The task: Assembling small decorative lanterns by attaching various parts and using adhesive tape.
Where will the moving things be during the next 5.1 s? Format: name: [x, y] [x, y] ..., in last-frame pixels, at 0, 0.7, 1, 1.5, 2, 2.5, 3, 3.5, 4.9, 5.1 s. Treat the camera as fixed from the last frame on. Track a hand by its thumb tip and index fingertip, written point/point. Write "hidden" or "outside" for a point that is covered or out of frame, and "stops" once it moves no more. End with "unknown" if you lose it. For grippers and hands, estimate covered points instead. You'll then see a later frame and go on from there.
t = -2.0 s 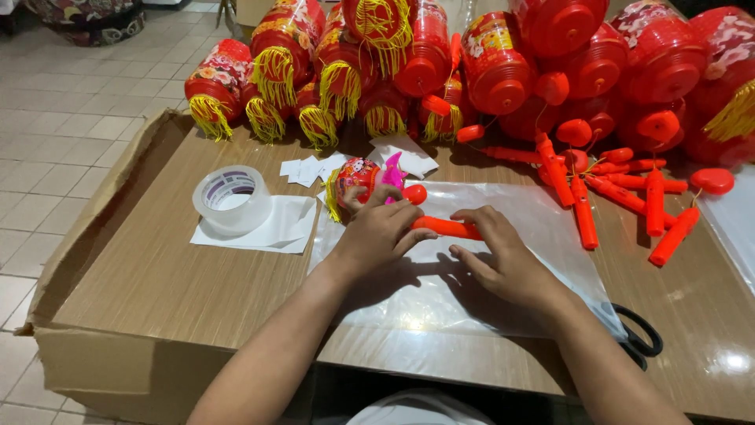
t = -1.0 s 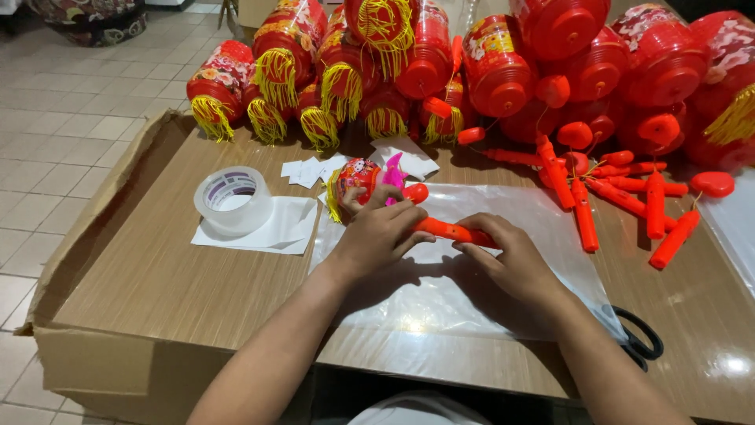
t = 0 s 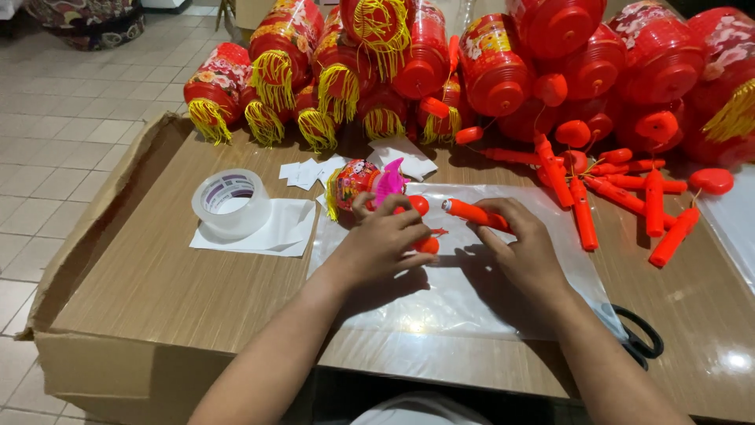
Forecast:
red plastic lantern handle tube: [477, 215] [472, 220] [490, 209] [476, 211] [479, 218] [468, 242] stops
small red handle cap: [427, 246] hidden hidden hidden [417, 263] [417, 263] [417, 263] [417, 263] [417, 263] [411, 265]
pair of blue and white batteries: hidden [435, 244] [437, 237] [438, 246] [433, 237] [440, 251] [448, 224] [461, 176] [493, 171] [490, 169]
left hand: [438, 260]/[426, 237] [410, 203]/[454, 223] [409, 197]/[455, 222] [413, 204]/[459, 235] [433, 223]/[454, 223] [446, 244]/[452, 228] [451, 221]/[436, 205] [454, 165]/[450, 173] [444, 234]/[448, 216] [415, 282]/[422, 250]
right hand: [476, 226]/[475, 206] [473, 228]/[468, 213] [485, 224]/[484, 201] [478, 226]/[468, 208] [474, 233]/[478, 207] [439, 276]/[430, 232] [441, 244]/[439, 214] [452, 189]/[454, 168] [501, 159]/[510, 151] [477, 192]/[483, 182]

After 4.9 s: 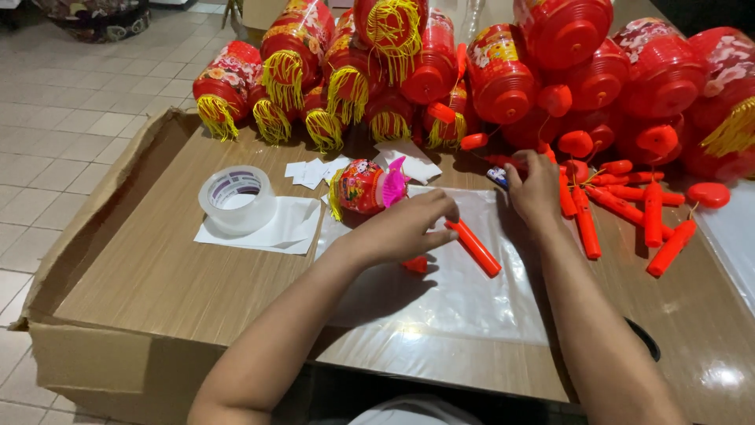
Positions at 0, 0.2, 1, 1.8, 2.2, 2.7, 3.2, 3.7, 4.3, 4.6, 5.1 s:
red plastic lantern handle tube: [474, 247] [474, 247] [478, 222] [461, 225] [463, 227] [461, 218] [459, 218] [462, 220] [463, 223] [457, 229] [478, 244]
small red handle cap: [415, 264] [418, 266] [423, 225] [414, 223] [415, 220] [417, 215] [417, 216] [418, 219] [419, 220] [421, 222] [436, 238]
left hand: [450, 237]/[455, 219] [419, 284]/[427, 253] [426, 242]/[423, 217] [424, 236]/[422, 221] [426, 233]/[426, 216] [425, 229]/[424, 208] [427, 229]/[424, 208] [428, 232]/[424, 213] [427, 230]/[424, 214] [431, 235]/[430, 215] [423, 226]/[422, 198]
right hand: [506, 166]/[515, 159] [483, 197]/[488, 187] [487, 241]/[480, 214] [473, 242]/[470, 224] [483, 247]/[483, 222] [489, 229]/[485, 203] [489, 220]/[481, 210] [488, 225]/[477, 218] [483, 236]/[476, 219] [483, 233]/[480, 247] [488, 260]/[476, 254]

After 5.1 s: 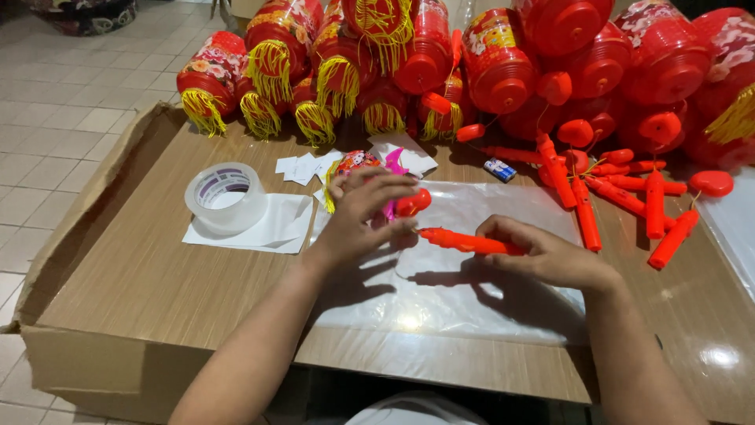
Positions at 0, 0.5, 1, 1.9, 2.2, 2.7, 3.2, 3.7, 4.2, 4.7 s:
red plastic lantern handle tube: [474, 243] [462, 255] [462, 255] [449, 257] [444, 246] [456, 235] [455, 239] [462, 229] [463, 209] [439, 221]
small red handle cap: [432, 235] [440, 255] [440, 255] hidden hidden hidden hidden hidden hidden hidden
white tissue: [406, 153] [406, 153] [397, 152] [463, 253] [470, 263] [495, 249] [491, 251] [504, 236] [535, 178] [475, 198]
left hand: [417, 224]/[416, 195] [344, 158]/[348, 154] [366, 175]/[368, 169] [452, 266]/[448, 248] [451, 260]/[450, 238] [446, 241]/[433, 228] [438, 227]/[421, 242] [438, 229]/[433, 223] [436, 233]/[428, 215] [439, 233]/[429, 216]
right hand: [486, 258]/[473, 251] [472, 237]/[470, 218] [413, 176]/[415, 164] [464, 274]/[461, 250] [466, 257]/[462, 244] [498, 250]/[491, 234] [490, 253]/[488, 240] [502, 235]/[499, 220] [531, 188]/[540, 175] [469, 222]/[460, 208]

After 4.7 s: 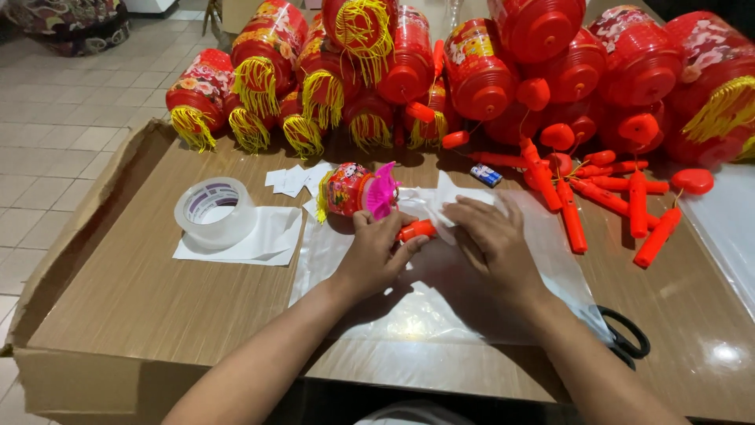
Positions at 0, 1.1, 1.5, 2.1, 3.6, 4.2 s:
red plastic lantern handle tube: [423, 229] [431, 232] [435, 234] [433, 219] [450, 211] [446, 228]
white tissue: [453, 207] [463, 232] [447, 246] [471, 223] [494, 227] [481, 234]
left hand: [425, 241]/[414, 224] [428, 248]/[422, 225] [429, 251]/[421, 229] [425, 235]/[415, 218] [424, 239]/[424, 214] [427, 260]/[442, 251]
right hand: [453, 229]/[444, 215] [457, 233]/[452, 219] [442, 247]/[434, 232] [467, 219]/[463, 207] [497, 193]/[497, 193] [484, 202]/[476, 203]

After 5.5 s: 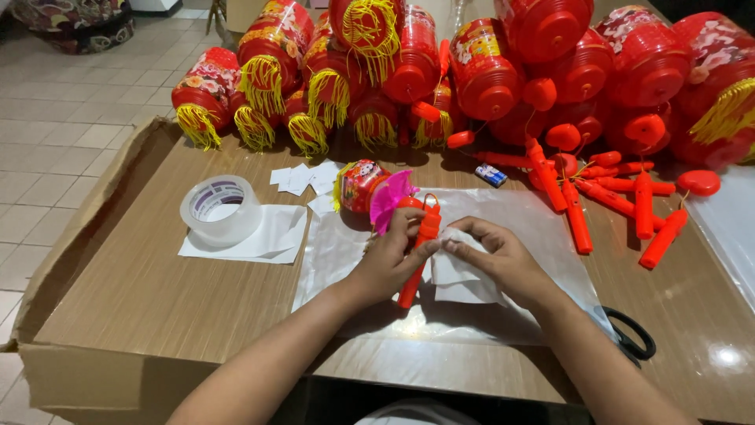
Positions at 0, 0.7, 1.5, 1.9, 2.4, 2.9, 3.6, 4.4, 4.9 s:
red plastic lantern handle tube: [418, 260] [419, 254] [429, 244] [423, 246] [418, 236] [429, 242] [390, 237] [431, 248] [413, 248]
small red handle cap: [432, 215] [441, 226] [451, 239] [452, 239] [453, 239] [455, 239] hidden hidden [449, 209]
white tissue: [460, 267] [438, 241] [460, 223] [452, 242] [454, 246] [480, 226] [452, 257] [457, 233] [449, 226]
left hand: [439, 244]/[430, 215] [431, 266]/[424, 232] [434, 249]/[419, 245] [431, 236]/[423, 247] [428, 245]/[420, 222] [432, 248]/[429, 232] [427, 249]/[431, 250] [431, 232]/[441, 236] [424, 220]/[437, 230]
right hand: [445, 248]/[439, 236] [439, 245]/[435, 231] [467, 217]/[470, 232] [458, 235]/[451, 236] [461, 227]/[452, 244] [479, 213]/[470, 213] [440, 267]/[443, 256] [452, 236]/[472, 238] [446, 236]/[451, 221]

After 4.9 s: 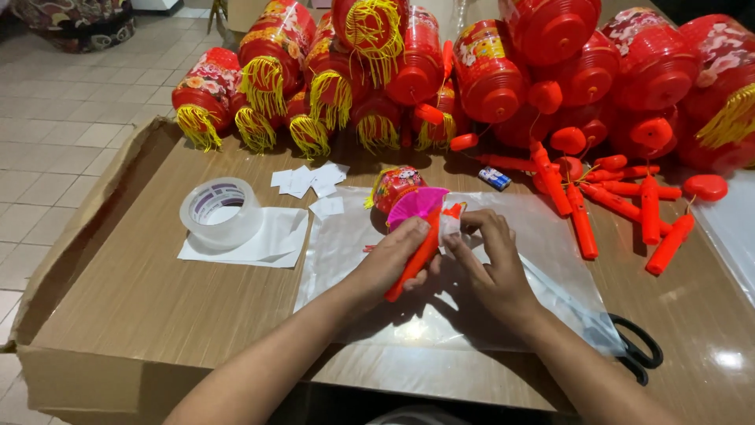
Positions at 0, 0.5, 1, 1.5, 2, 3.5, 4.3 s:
small red lantern with pink top: [405, 197] [405, 197] [402, 211] [407, 207] [422, 199] [398, 199] [405, 198]
red plastic lantern handle tube: [418, 257] [419, 237] [444, 285] [429, 299] [429, 299] [432, 267] [411, 286]
small red handle cap: [452, 213] [447, 212] [479, 283] [480, 278] hidden [476, 246] hidden
white tissue: [452, 230] [451, 265] [460, 234] [467, 220] [426, 238] [511, 196] [438, 227]
left hand: [426, 224]/[440, 234] [434, 240]/[426, 228] [455, 294]/[454, 253] [439, 248]/[431, 243] [399, 203]/[432, 201] [433, 248]/[429, 221] [432, 251]/[430, 231]
right hand: [449, 241]/[454, 226] [443, 244]/[449, 233] [473, 212]/[451, 235] [453, 229]/[468, 228] [443, 267]/[419, 237] [513, 198]/[505, 195] [450, 256]/[435, 249]

